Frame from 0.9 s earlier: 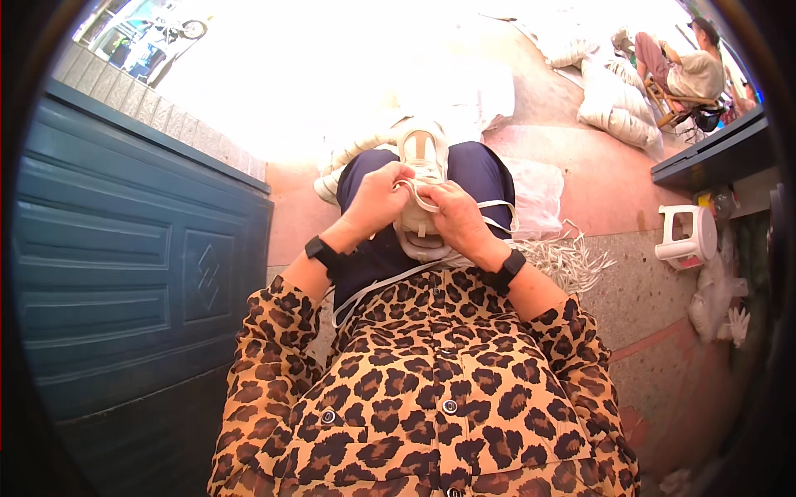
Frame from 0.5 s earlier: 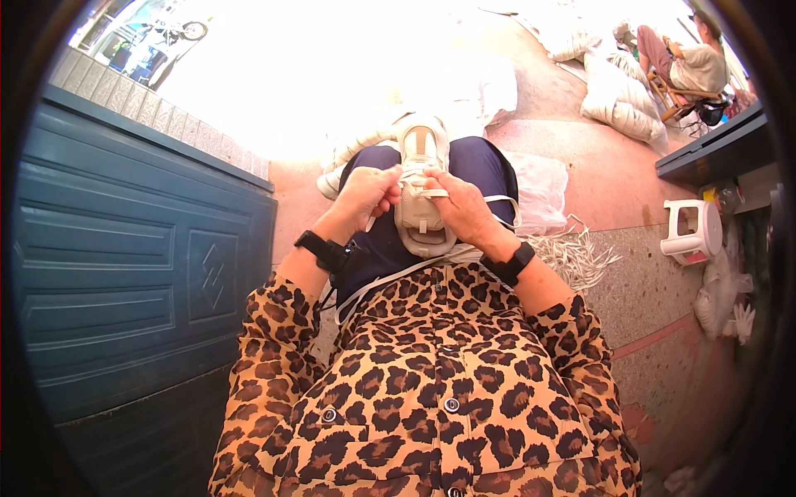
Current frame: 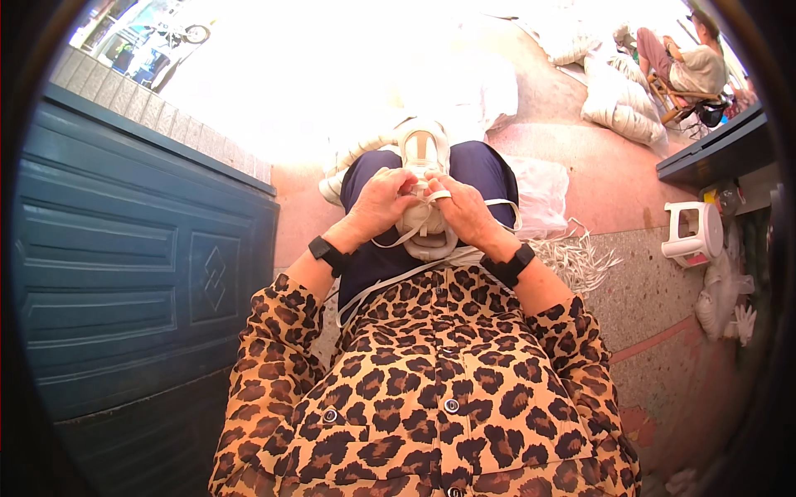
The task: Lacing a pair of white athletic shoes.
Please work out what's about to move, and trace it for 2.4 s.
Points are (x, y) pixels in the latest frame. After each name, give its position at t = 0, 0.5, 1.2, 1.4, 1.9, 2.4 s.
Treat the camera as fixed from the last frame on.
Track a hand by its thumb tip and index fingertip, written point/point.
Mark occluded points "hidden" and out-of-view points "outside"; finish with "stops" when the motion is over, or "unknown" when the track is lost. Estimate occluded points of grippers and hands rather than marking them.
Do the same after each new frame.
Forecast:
left hand: (413, 197)/(411, 184) (200, 195)/(201, 195) (331, 178)/(333, 183) (390, 186)/(390, 186) (397, 190)/(385, 205) (380, 181)/(377, 192)
right hand: (434, 182)/(428, 179) (658, 207)/(652, 209) (483, 195)/(481, 203) (450, 201)/(460, 212) (444, 215)/(458, 226) (435, 199)/(423, 190)

